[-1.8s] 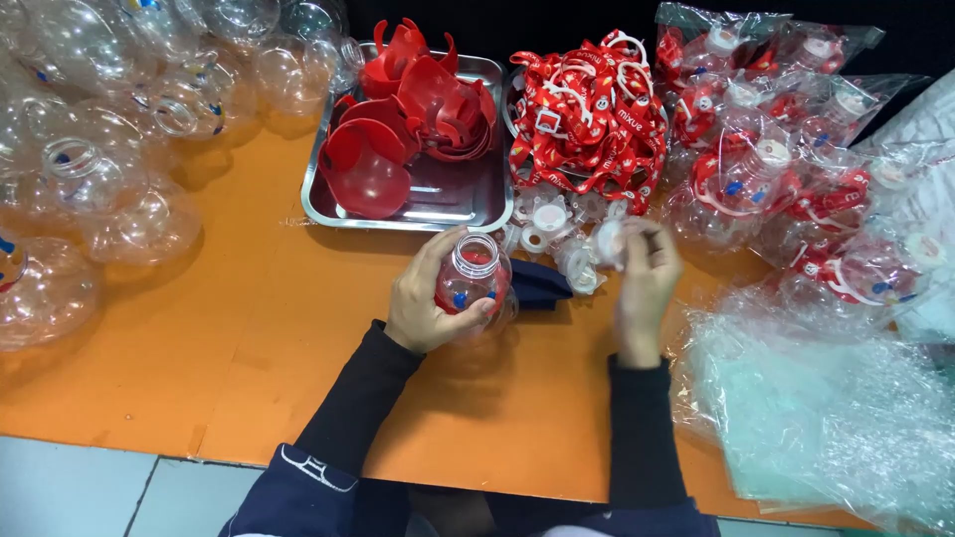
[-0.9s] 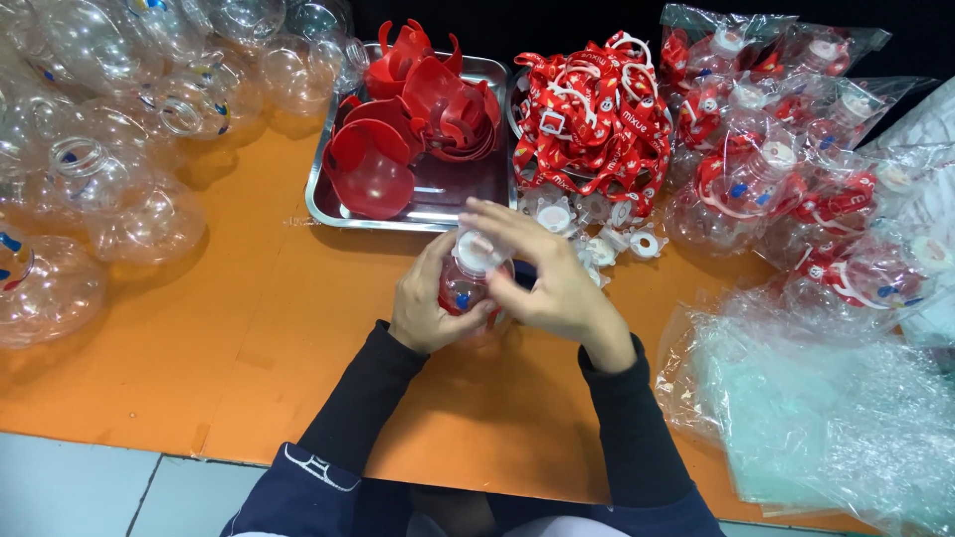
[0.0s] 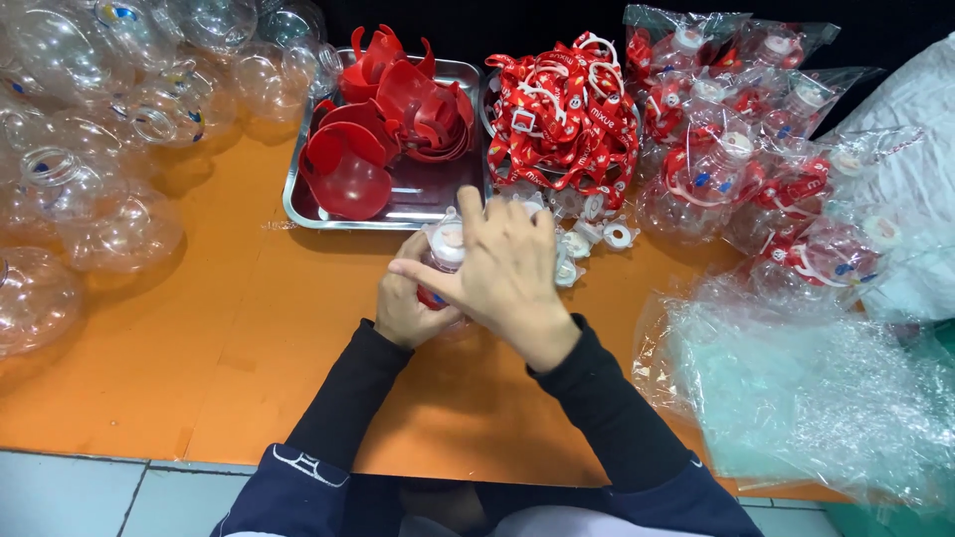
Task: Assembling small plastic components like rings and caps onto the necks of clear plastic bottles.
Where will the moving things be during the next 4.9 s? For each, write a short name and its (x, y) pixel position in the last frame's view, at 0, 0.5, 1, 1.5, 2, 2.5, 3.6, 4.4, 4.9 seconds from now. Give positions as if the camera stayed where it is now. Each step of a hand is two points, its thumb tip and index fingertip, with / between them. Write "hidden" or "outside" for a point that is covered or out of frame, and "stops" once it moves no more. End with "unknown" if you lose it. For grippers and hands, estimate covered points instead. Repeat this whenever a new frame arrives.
clear round bottle with red collar: (440, 286) (445, 285) (453, 279) (448, 283) (453, 281) (456, 281) (460, 288) (457, 280) (458, 279)
white plastic cap: (449, 243) (450, 239) (454, 242) (453, 238) (454, 241) (456, 244) (589, 199) hidden hidden
white plastic cap with pink print: hidden hidden hidden hidden hidden hidden hidden (602, 207) (546, 181)
right hand: (402, 268)/(467, 202) (425, 258)/(466, 227) (468, 257)/(433, 213) (419, 251)/(475, 222) (457, 257)/(440, 222) (440, 236)/(457, 159) (575, 196)/(593, 185) (591, 201)/(592, 201) (570, 175)/(548, 135)

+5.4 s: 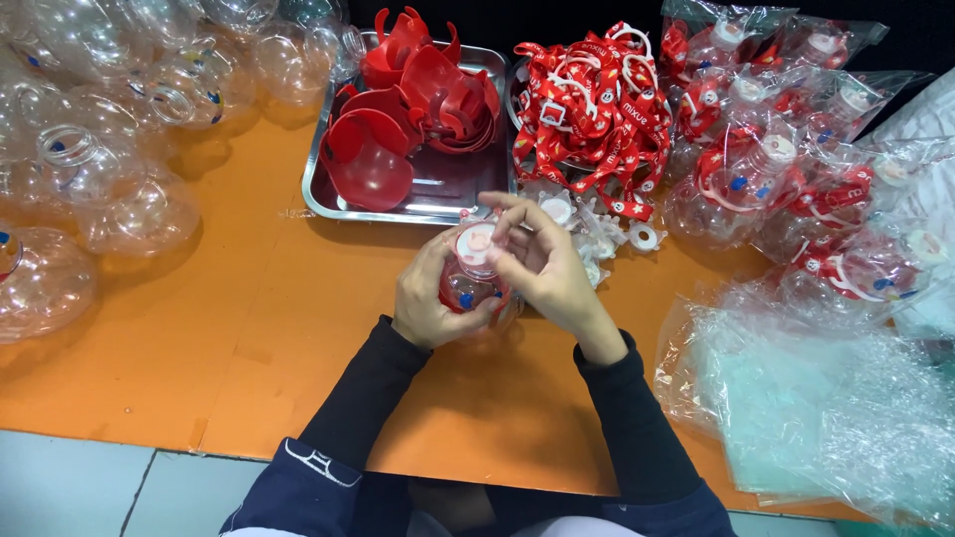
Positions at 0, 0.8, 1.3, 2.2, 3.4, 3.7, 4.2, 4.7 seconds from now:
white plastic cap with pink print: (477, 246) (484, 246) (482, 245) (481, 246) (483, 241) (480, 235) (626, 192) (646, 259)
left hand: (508, 297)/(470, 234) (508, 295)/(472, 227) (502, 298)/(468, 229) (504, 299)/(454, 224) (502, 297)/(456, 226) (501, 292)/(453, 222) (501, 295)/(458, 225) (500, 295)/(460, 227)
right hand: (489, 254)/(496, 238) (472, 269)/(490, 237) (467, 268)/(518, 200) (444, 252)/(496, 236) (461, 263)/(497, 180) (467, 261)/(472, 198) (609, 190)/(630, 185) (629, 268)/(652, 258)

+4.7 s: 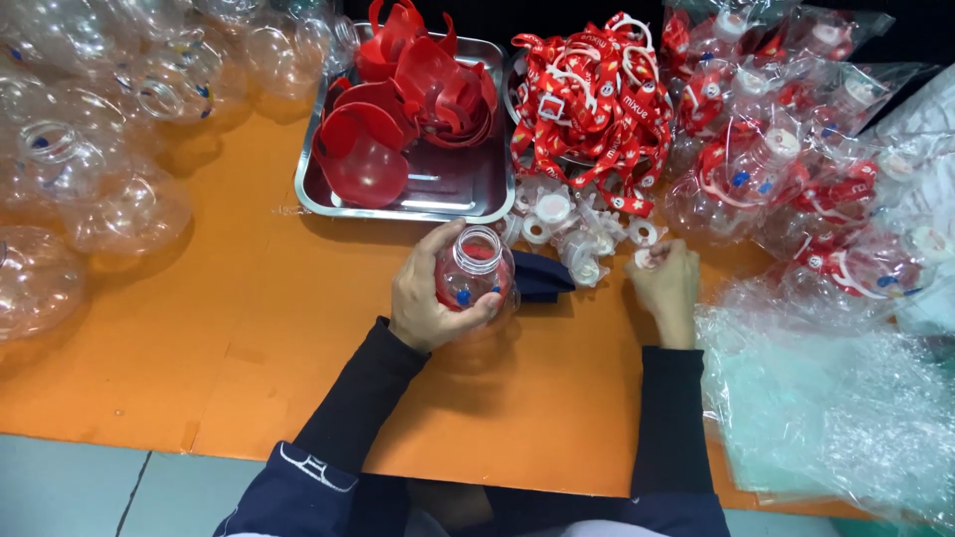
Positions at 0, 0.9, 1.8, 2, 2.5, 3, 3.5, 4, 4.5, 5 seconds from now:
clear round bottle with red collar: (476, 274) (477, 275) (465, 285) (462, 288) (468, 285) (465, 287) (468, 286) (468, 284) (474, 282) (476, 277)
white plastic cap: hidden (635, 222) (472, 247) (471, 248) (474, 251) (476, 247) (478, 251) (477, 246) (480, 247) (550, 194)
right hand: (629, 266)/(653, 256) (666, 222)/(664, 216) (478, 273)/(462, 258) (450, 259)/(474, 246) (491, 272)/(473, 251) (453, 264)/(492, 247) (472, 269)/(492, 198) (446, 259)/(489, 237) (473, 276)/(463, 195) (528, 216)/(550, 181)

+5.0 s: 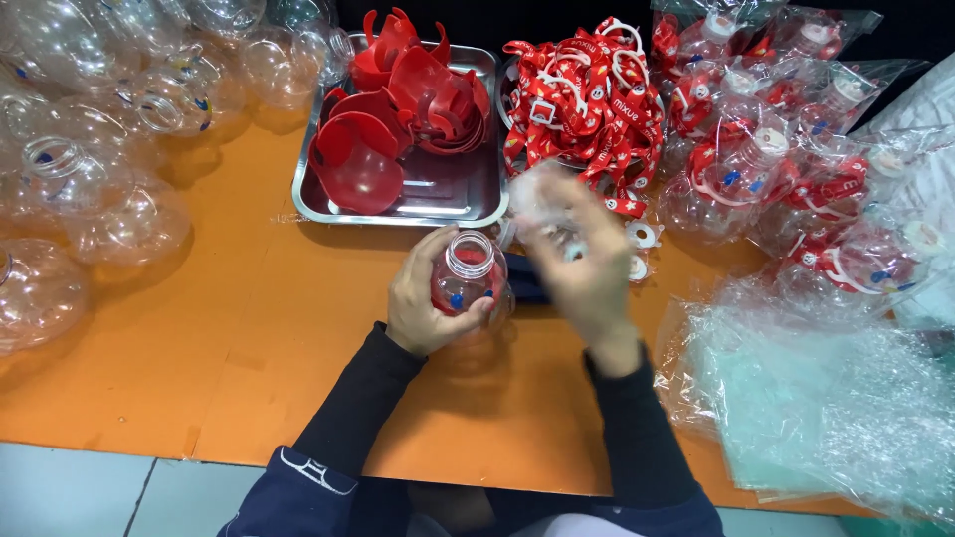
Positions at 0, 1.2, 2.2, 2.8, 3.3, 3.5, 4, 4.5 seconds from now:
clear round bottle with red collar: (469, 279) (469, 278) (460, 288) (463, 291) (454, 292) (456, 289) (462, 284) (428, 266)
white plastic cap: hidden (626, 218) (461, 249) (466, 256) (466, 251) (466, 250) (464, 247) (628, 229)
left hand: (493, 299)/(455, 234) (494, 300)/(456, 233) (498, 298)/(458, 232) (501, 303)/(457, 236) (500, 301)/(459, 237) (498, 301)/(456, 234) (496, 297)/(454, 235) (454, 275)/(398, 214)
right hand: (516, 218)/(537, 183) (630, 231)/(634, 219) (458, 273)/(448, 250) (459, 298)/(457, 253) (430, 255)/(489, 258) (433, 275)/(490, 248) (472, 277)/(464, 246) (616, 249)/(638, 223)

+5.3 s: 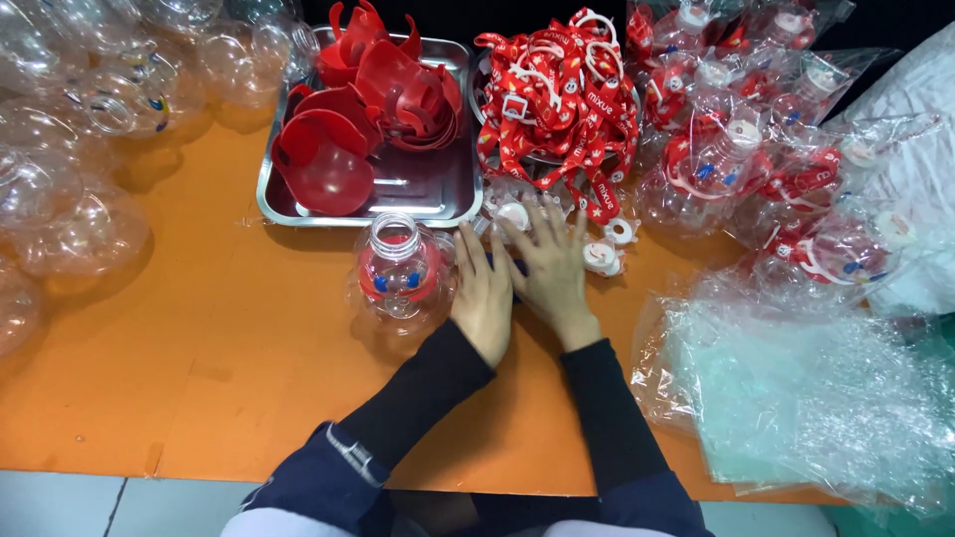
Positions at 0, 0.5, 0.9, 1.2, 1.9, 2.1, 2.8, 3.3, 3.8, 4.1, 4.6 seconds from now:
white plastic cap: hidden hidden hidden hidden hidden hidden hidden hidden (497, 183) (517, 195) (550, 252)
left hand: (488, 270)/(494, 234) (506, 281)/(511, 252) (504, 283)/(510, 253) (517, 298)/(495, 253) (519, 302)/(496, 248) (521, 303)/(509, 231) (528, 304)/(515, 257) (529, 305)/(515, 258) (528, 307)/(515, 257) (528, 306)/(513, 257) (523, 303)/(517, 227)
right hand: (503, 252)/(500, 222) (551, 242)/(554, 239) (560, 246)/(565, 242) (525, 229)/(525, 207) (531, 233)/(534, 226) (529, 253)/(535, 235) (512, 194)/(517, 190) (512, 191)/(504, 175) (509, 194)/(505, 189) (534, 193)/(523, 191) (558, 217)/(545, 223)

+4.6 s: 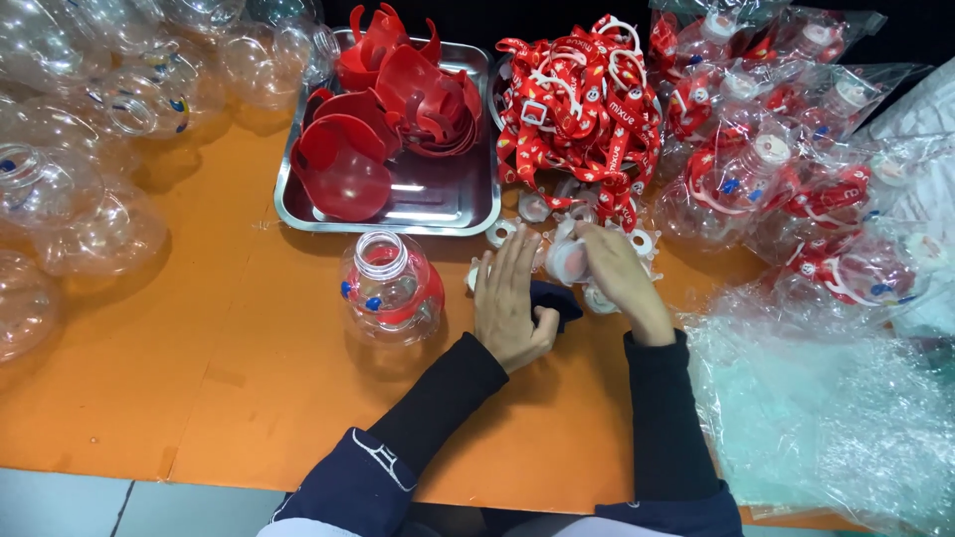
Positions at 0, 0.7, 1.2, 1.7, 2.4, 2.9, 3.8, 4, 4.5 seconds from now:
clear round bottle with red collar: (391, 294) (391, 294) (399, 289) (399, 296) (402, 299) (397, 303) (415, 298) stops
white plastic cap: (569, 260) (526, 286) (393, 242) (397, 259) (394, 263) (393, 261) (403, 262) (404, 261) (411, 255)
left hand: (541, 311)/(537, 234) (514, 324)/(503, 281) (435, 301)/(382, 240) (441, 308)/(376, 250) (449, 310)/(386, 245) (442, 306)/(379, 250) (449, 318)/(394, 245) stops
right hand: (578, 224)/(564, 229) (513, 306)/(523, 253) (388, 267)/(384, 220) (382, 285)/(395, 253) (391, 291)/(375, 253) (367, 278)/(398, 258) (402, 290)/(390, 259) (412, 286)/(392, 261) (419, 278)/(407, 249)

